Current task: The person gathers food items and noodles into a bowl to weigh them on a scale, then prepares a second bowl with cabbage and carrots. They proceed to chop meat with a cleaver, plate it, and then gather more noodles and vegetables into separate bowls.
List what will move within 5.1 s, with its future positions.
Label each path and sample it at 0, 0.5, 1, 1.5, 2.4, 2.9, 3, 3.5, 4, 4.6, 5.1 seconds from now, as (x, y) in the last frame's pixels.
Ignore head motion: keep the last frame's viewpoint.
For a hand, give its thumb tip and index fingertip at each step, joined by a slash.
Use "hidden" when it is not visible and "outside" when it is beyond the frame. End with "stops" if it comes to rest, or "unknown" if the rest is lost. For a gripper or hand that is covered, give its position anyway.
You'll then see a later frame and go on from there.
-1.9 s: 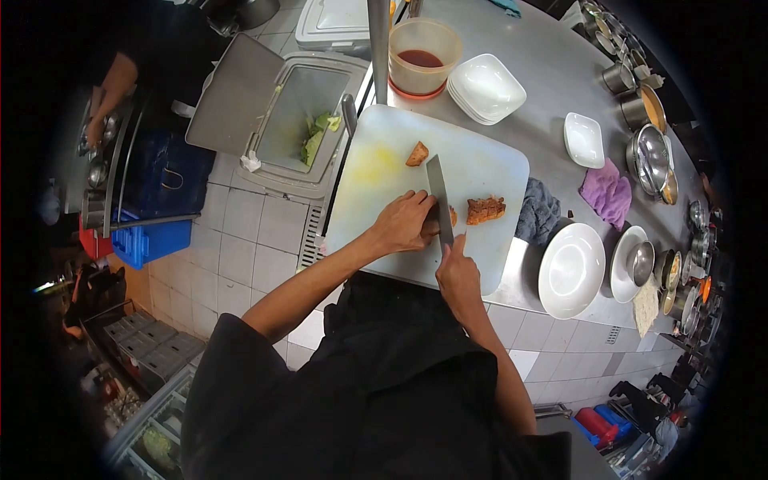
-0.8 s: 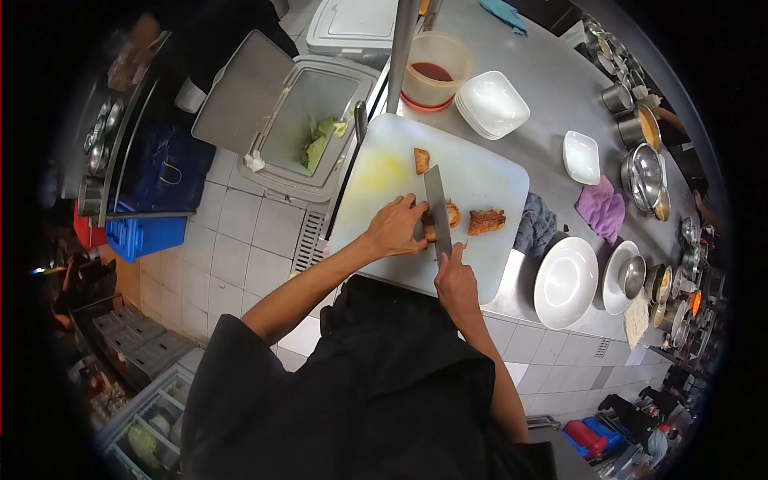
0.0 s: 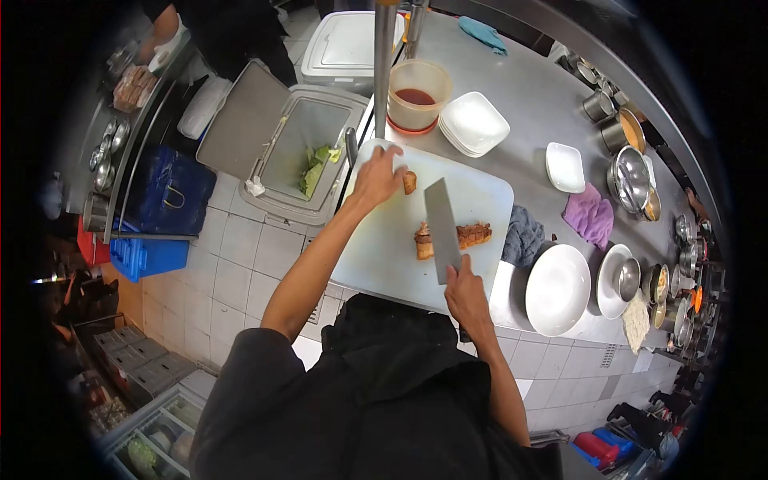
steel cleaver: (443, 230) (476, 184) (457, 179) (462, 183) (462, 183) (462, 183) (462, 183) (484, 178) (461, 201) (463, 201) (469, 226)
dark brown strip of roast pork: (474, 235) (474, 235) (474, 235) (459, 238) (431, 242) stops
small chunk of roast pork: (409, 181) (409, 181) (409, 181) (409, 181) (409, 181) (409, 181) (409, 181) (428, 188) (445, 189) (446, 192) (447, 198)
left hand: (401, 160)/(398, 149) (440, 264)/(431, 215) (424, 265)/(424, 228) (430, 260)/(423, 223) (428, 256)/(428, 232) (428, 258)/(426, 234) (431, 244)/(421, 220) (425, 199)/(421, 186) (440, 190)/(442, 188) (433, 193)/(436, 193) (534, 151)/(536, 146)
right hand: (450, 268)/(460, 264) (506, 213)/(509, 204) (478, 216)/(482, 195) (454, 256)/(447, 223) (446, 248)/(432, 231) (446, 250)/(434, 230) (454, 236)/(450, 214) (505, 219)/(509, 209) (479, 238)/(485, 231) (481, 235)/(487, 230) (481, 252)/(485, 242)

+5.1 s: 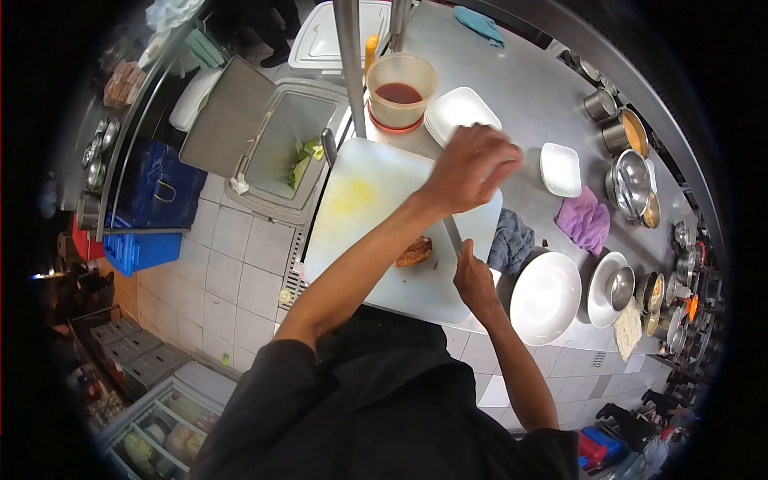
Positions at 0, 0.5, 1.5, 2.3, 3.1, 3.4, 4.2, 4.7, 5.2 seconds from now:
steel cleaver: (452, 233) (452, 213) (469, 223) (444, 230) (446, 242) (465, 226) (479, 209) stops
small chunk of roast pork: (427, 205) (428, 212) (429, 212) (424, 209) (430, 211) (433, 211) (430, 212) (421, 217) (416, 239)
left hand: (519, 165)/(521, 158) (419, 204)/(416, 199) (420, 210)/(419, 207) (418, 211)/(421, 210) (478, 189)/(482, 183) (441, 145)/(436, 133) (429, 219)/(421, 202) (421, 226)/(417, 216) (411, 262)/(410, 235)
right hand: (463, 261)/(467, 251) (469, 254)/(477, 248) (484, 259)/(492, 247) (462, 271)/(470, 267) (462, 269)/(465, 263) (479, 268)/(487, 261) (442, 206)/(436, 195) (429, 223)/(427, 218) (424, 255)/(417, 234)

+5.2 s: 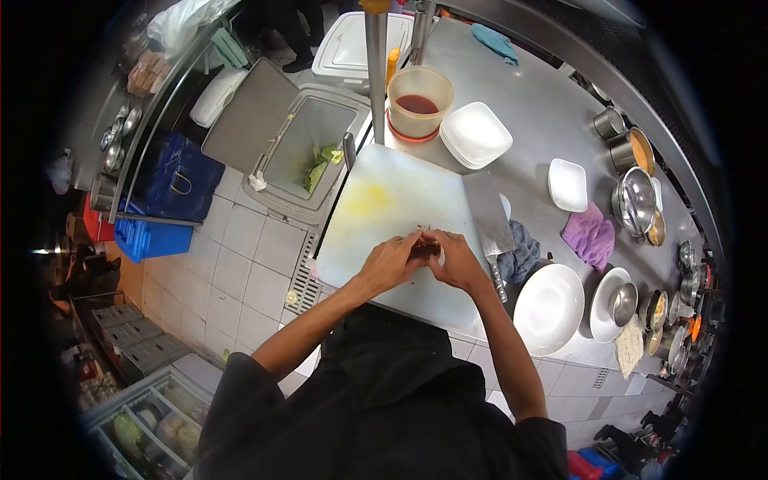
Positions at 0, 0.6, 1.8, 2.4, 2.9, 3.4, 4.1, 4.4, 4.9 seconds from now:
steel cleaver: (487, 216) (487, 216) (487, 216) (487, 216) (487, 216) (467, 216) (476, 238) (476, 238) hidden
light brown piece of roast pork: (426, 254) (426, 254) hidden (540, 333) (545, 335) (549, 334) (597, 406) (621, 430) (634, 449)
dark brown strip of roast pork: (427, 248) (427, 248) hidden (542, 329) (549, 329) (555, 329) (602, 404) (625, 428) (636, 449)
round white deep plate: (548, 308) (548, 308) (548, 308) (548, 308) (548, 308) (551, 311) (600, 391) (623, 422) (633, 449)
left hand: (420, 262)/(421, 236) (413, 269)/(420, 235) (527, 333)/(547, 323) (535, 339)/(553, 318) (510, 314)/(515, 298) (476, 291)/(487, 278) (515, 241)/(519, 232) (637, 318)/(646, 311) (650, 419)/(652, 418)
right hand: (433, 256)/(427, 236) (432, 267)/(428, 236) (536, 337)/(547, 323) (530, 342)/(551, 323) (567, 358)/(562, 357) (546, 351)/(546, 340) (578, 419)/(580, 409) (599, 441)/(600, 435) (612, 461)/(611, 458)

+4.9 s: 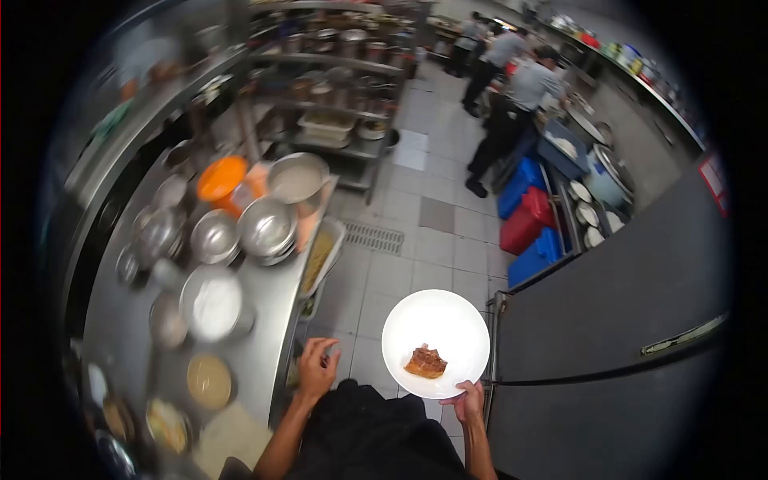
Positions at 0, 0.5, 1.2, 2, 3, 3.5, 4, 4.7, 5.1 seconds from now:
light brown piece of roast pork: (425, 367) (490, 198) (461, 88) (476, 55) (512, 62) (508, 59) hidden hidden hidden
dark brown strip of roast pork: (427, 359) (492, 193) (462, 86) (477, 54) (513, 62) (508, 59) hidden hidden hidden
round white deep plate: (436, 343) (487, 205) (459, 95) (475, 63) (518, 77) (518, 77) (518, 77) hidden hidden
left hand: (337, 351)/(335, 342) (457, 197)/(452, 201) (440, 89)/(443, 98) (464, 59)/(467, 65) (512, 72)/(509, 76) unknown
right hand: (462, 385)/(461, 370) (504, 233)/(501, 230) (480, 113)/(477, 119) (502, 121)/(502, 124) (562, 114)/(564, 115) unknown

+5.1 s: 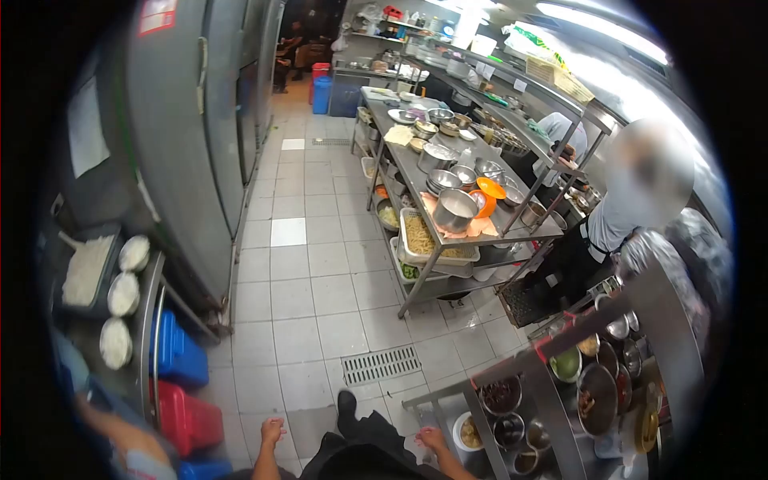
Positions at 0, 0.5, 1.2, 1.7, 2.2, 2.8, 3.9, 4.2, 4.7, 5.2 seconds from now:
oval white plate: hidden (438, 60) (438, 60) (438, 60) (438, 60) (439, 56) (439, 54) (426, 47) (420, 102) (434, 135)
steel bowl of cabbage and carrots: hidden (426, 127) (426, 127) (426, 127) (426, 127) (426, 127) (427, 129) (428, 127) (445, 109) (444, 130)
left hand: (282, 420)/(281, 421) (270, 330)/(271, 335) (326, 146)/(324, 149) unknown
right hand: (416, 430)/(416, 429) (459, 207)/(461, 203) (465, 212)/(468, 215) unknown

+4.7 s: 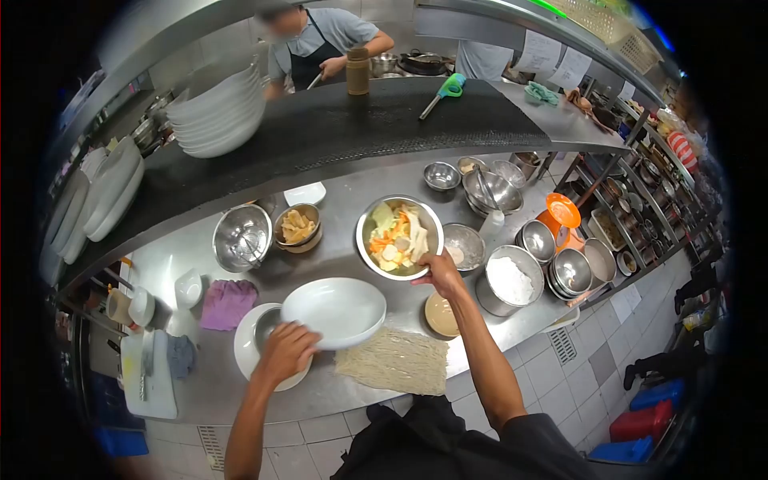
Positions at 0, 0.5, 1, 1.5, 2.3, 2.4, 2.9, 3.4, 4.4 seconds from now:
oval white plate: (334, 312) (381, 280) (388, 269) stops
steel bowl of cabbage and carrots: (400, 238) (395, 253) (396, 247) stops
small empty steel bowl: (440, 176) (479, 179) (527, 185) (581, 194) (648, 228) (652, 222) (652, 222) hidden hidden
steel bowl with pink meat: hidden hidden hidden (512, 176) (512, 176) (512, 176) (511, 176) (541, 158) outside
left hand: (314, 352)/(316, 340) (377, 307)/(382, 300) (420, 370)/(389, 355) (386, 348)/(361, 330) (471, 320)/(459, 315) (485, 307)/(476, 301) (545, 380)/(541, 375) (489, 442)/(480, 450) outside
right hand: (421, 259)/(421, 249) (417, 253)/(416, 252) (428, 183)/(429, 188) (593, 211)/(586, 209) (651, 231)/(646, 232) (642, 220)/(636, 222) (524, 177)/(524, 182) (557, 169)/(551, 165) (208, 379)/(206, 373)

